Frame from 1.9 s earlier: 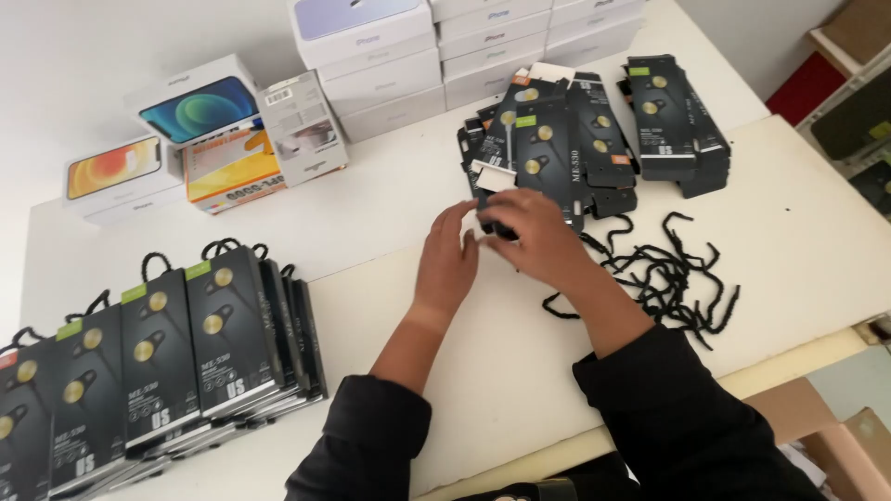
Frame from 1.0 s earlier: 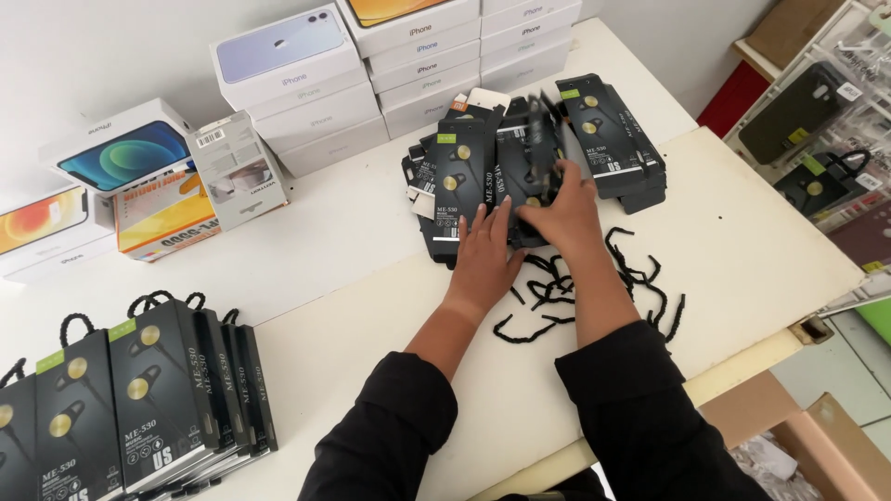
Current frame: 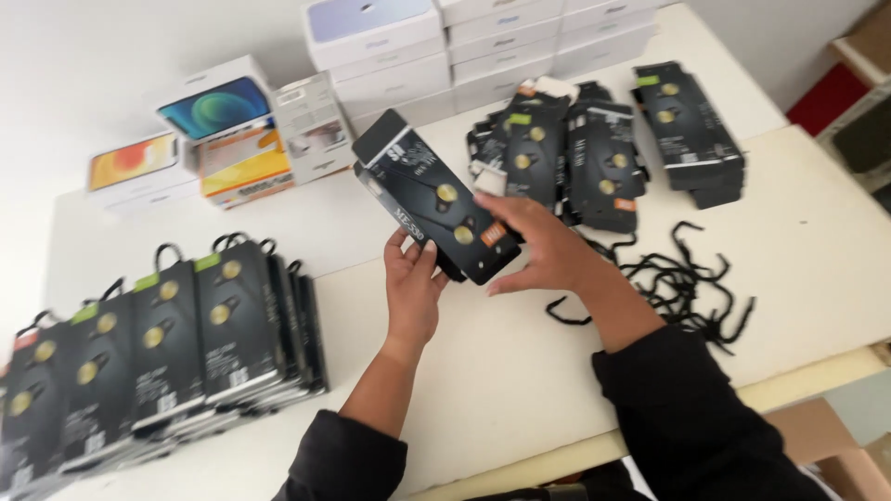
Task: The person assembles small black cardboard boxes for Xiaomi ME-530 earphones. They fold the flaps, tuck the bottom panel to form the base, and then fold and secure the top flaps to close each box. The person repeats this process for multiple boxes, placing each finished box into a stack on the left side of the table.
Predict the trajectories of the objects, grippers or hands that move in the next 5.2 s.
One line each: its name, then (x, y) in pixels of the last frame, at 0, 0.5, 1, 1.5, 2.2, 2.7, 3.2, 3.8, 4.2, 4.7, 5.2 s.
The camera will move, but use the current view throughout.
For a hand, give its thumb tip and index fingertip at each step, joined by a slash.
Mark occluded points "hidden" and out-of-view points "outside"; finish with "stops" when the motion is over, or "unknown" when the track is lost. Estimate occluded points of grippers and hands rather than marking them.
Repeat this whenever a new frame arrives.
black earphone box with orange Mi logo: (434, 199) (421, 274) (375, 268) (390, 278) (392, 288) (422, 317) (442, 286) (407, 302) (414, 311) (417, 312) (433, 308)
left hand: (431, 245)/(412, 226) (411, 306)/(401, 278) (368, 296)/(358, 278) (417, 320)/(371, 274) (400, 302)/(381, 291) (429, 320)/(415, 318) (432, 324)/(424, 317) (385, 302)/(376, 286) (399, 305)/(390, 289) (412, 314)/(405, 296) (429, 331)/(417, 297)
right hand: (484, 297)/(479, 197) (446, 293)/(437, 267) (435, 300)/(434, 254) (423, 342)/(419, 253) (434, 306)/(420, 303) (439, 274)/(431, 265) (459, 243)/(458, 235) (441, 307)/(443, 307) (438, 298)/(426, 274) (438, 286)/(430, 257) (458, 251)/(460, 244)

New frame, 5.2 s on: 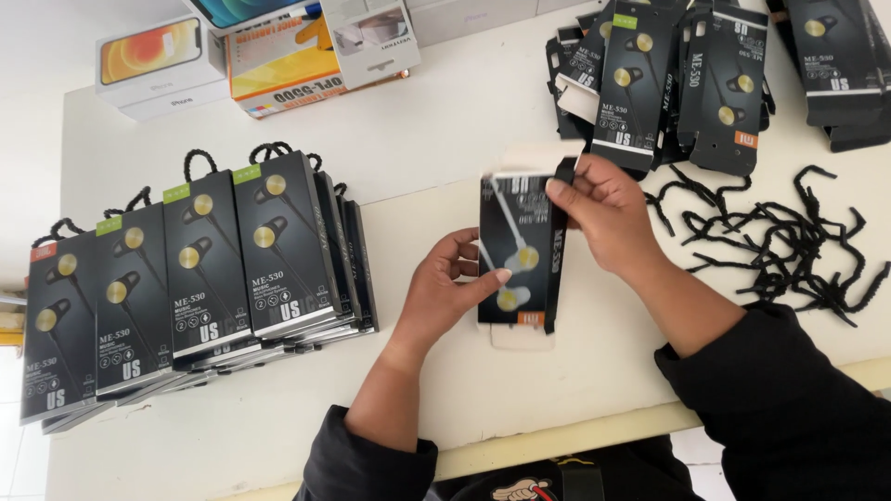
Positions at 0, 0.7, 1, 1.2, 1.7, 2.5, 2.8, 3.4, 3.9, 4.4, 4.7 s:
black earphone box with orange Mi logo: (521, 249) (485, 210) (504, 220) (503, 219) (499, 244) (481, 205) (487, 210) (481, 226) (495, 243) (526, 238) (532, 231)
left hand: (503, 275)/(485, 236) (464, 243)/(456, 223) (486, 256)/(481, 233) (481, 256)/(478, 238) (461, 235)/(469, 229) (454, 234)/(449, 219) (480, 250)/(477, 238) (442, 229)/(440, 230) (461, 236)/(461, 237) (516, 291)/(517, 283) (520, 277)/(517, 241)
right hand: (548, 182)/(549, 175) (515, 233)/(504, 198) (529, 223)/(520, 194) (527, 223)/(519, 197) (518, 244)/(507, 215) (524, 240)/(512, 218) (523, 232)/(518, 218) (522, 250)/(508, 227) (515, 249)/(500, 233) (547, 193)/(539, 179) (552, 183)/(550, 171)

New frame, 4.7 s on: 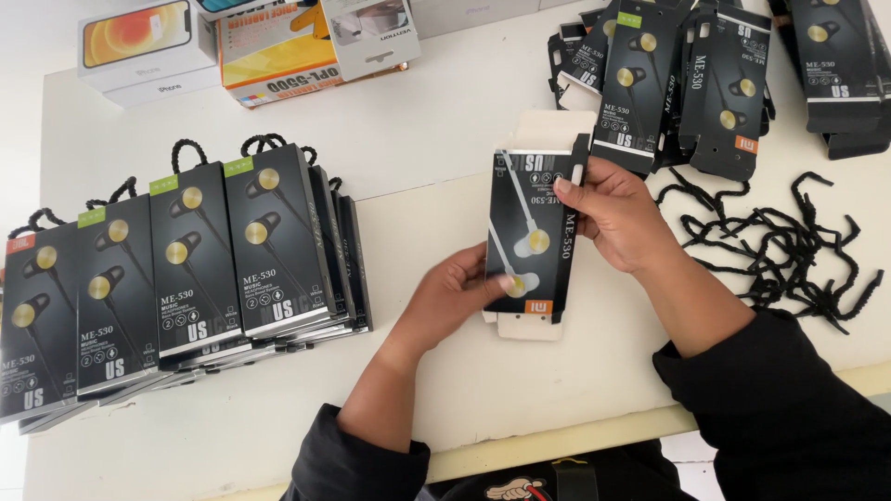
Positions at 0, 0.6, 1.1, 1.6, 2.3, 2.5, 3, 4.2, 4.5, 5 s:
black earphone box with orange Mi logo: (532, 232) (538, 242) (472, 280) (477, 241) (482, 199) (490, 205) (484, 199) (515, 213) (506, 212) (468, 201)
left hand: (520, 280)/(517, 242) (524, 293)/(518, 243) (454, 235)/(470, 210) (452, 242)/(404, 186) (484, 247)/(453, 198) (481, 253)/(467, 213) (460, 241)/(454, 204) (491, 251)/(476, 219) (481, 247)/(473, 219) (448, 230)/(440, 207)
right hand: (554, 184)/(552, 172) (576, 160)/(566, 155) (519, 242)/(507, 214) (517, 241)/(512, 191) (528, 221)/(516, 197) (531, 222)/(522, 206) (528, 224)/(528, 191) (542, 200)/(539, 183) (538, 214)/(535, 176) (525, 247)/(513, 191)

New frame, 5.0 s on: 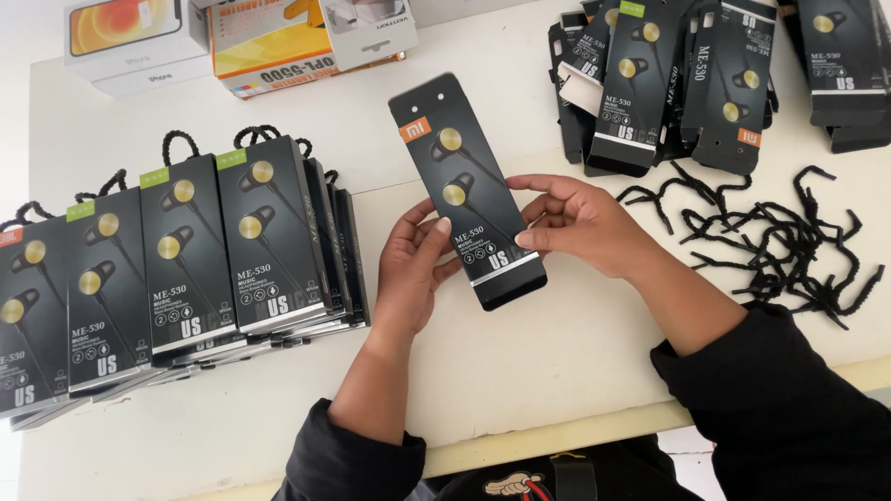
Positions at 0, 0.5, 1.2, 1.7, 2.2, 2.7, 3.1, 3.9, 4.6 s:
black earphone box with orange Mi logo: (466, 195) (479, 248) (469, 190) (519, 185) (532, 197) (537, 158) (510, 193) (496, 188) (515, 194)
left hand: (446, 225)/(438, 201) (435, 228)/(426, 184) (462, 226)/(430, 182) (497, 247)/(465, 192) (486, 247)/(469, 212) (465, 232)/(451, 200) (442, 226)/(431, 214) (432, 221)/(428, 212) (431, 224)/(440, 218)
right hand: (525, 242)/(512, 185) (524, 230)/(521, 195) (510, 250)/(506, 187) (537, 216)/(537, 171) (551, 209)/(567, 140) (564, 175)/(660, 106) (555, 179)/(627, 121) (575, 181)/(590, 153) (583, 175)/(581, 178)

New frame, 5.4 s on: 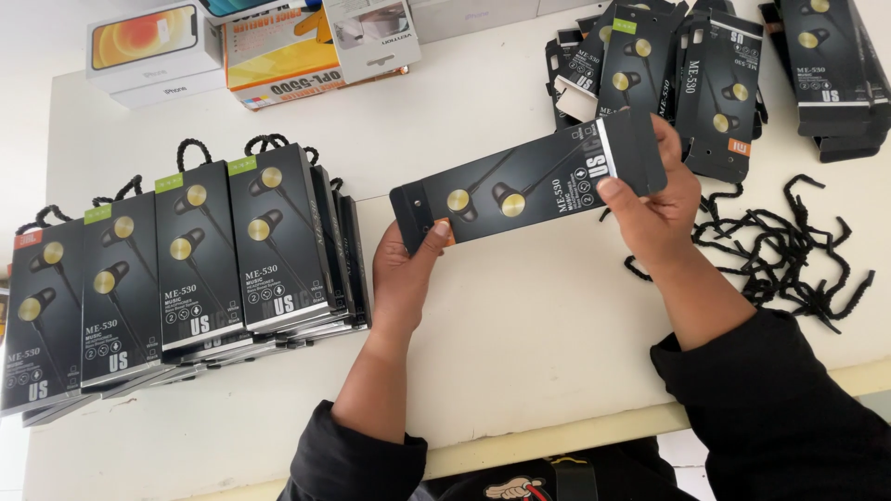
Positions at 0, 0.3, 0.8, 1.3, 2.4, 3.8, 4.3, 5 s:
black earphone box with orange Mi logo: (526, 181) (530, 188) (530, 193) (510, 197) (520, 195) (512, 197) (512, 179) (516, 182)
right hand: (603, 183)/(603, 167) (590, 188)/(595, 174) (620, 188)/(626, 176) (586, 191)/(592, 177) (588, 209)/(588, 200) (573, 188)/(575, 172) (577, 189)/(574, 167) (585, 169)/(593, 151)

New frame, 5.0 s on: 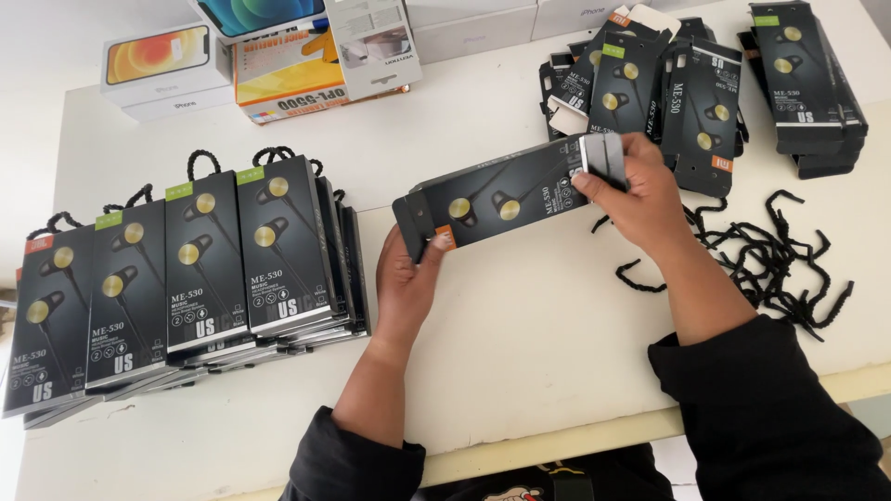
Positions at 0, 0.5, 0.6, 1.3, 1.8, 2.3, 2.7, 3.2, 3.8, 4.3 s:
black earphone box with orange Mi logo: (511, 193) (504, 192) (506, 191) (506, 199) (510, 191) (508, 191) (514, 175) (489, 177) (493, 190) (490, 186)
left hand: (446, 230)/(443, 218) (421, 225)/(415, 206) (421, 226)/(415, 210) (418, 228)/(410, 214) (431, 235)/(413, 213) (438, 239)/(414, 216) (441, 265)/(457, 220) (418, 232)/(403, 204) (406, 239)/(397, 224) (410, 231)/(400, 214)
right hand: (576, 182)/(584, 166) (590, 173)/(588, 157) (596, 172)/(595, 157) (592, 179)/(594, 150) (593, 180)/(603, 149) (580, 190)/(586, 165) (556, 190)/(586, 126) (596, 169)/(577, 153) (606, 183)/(589, 173) (587, 205)/(583, 163)

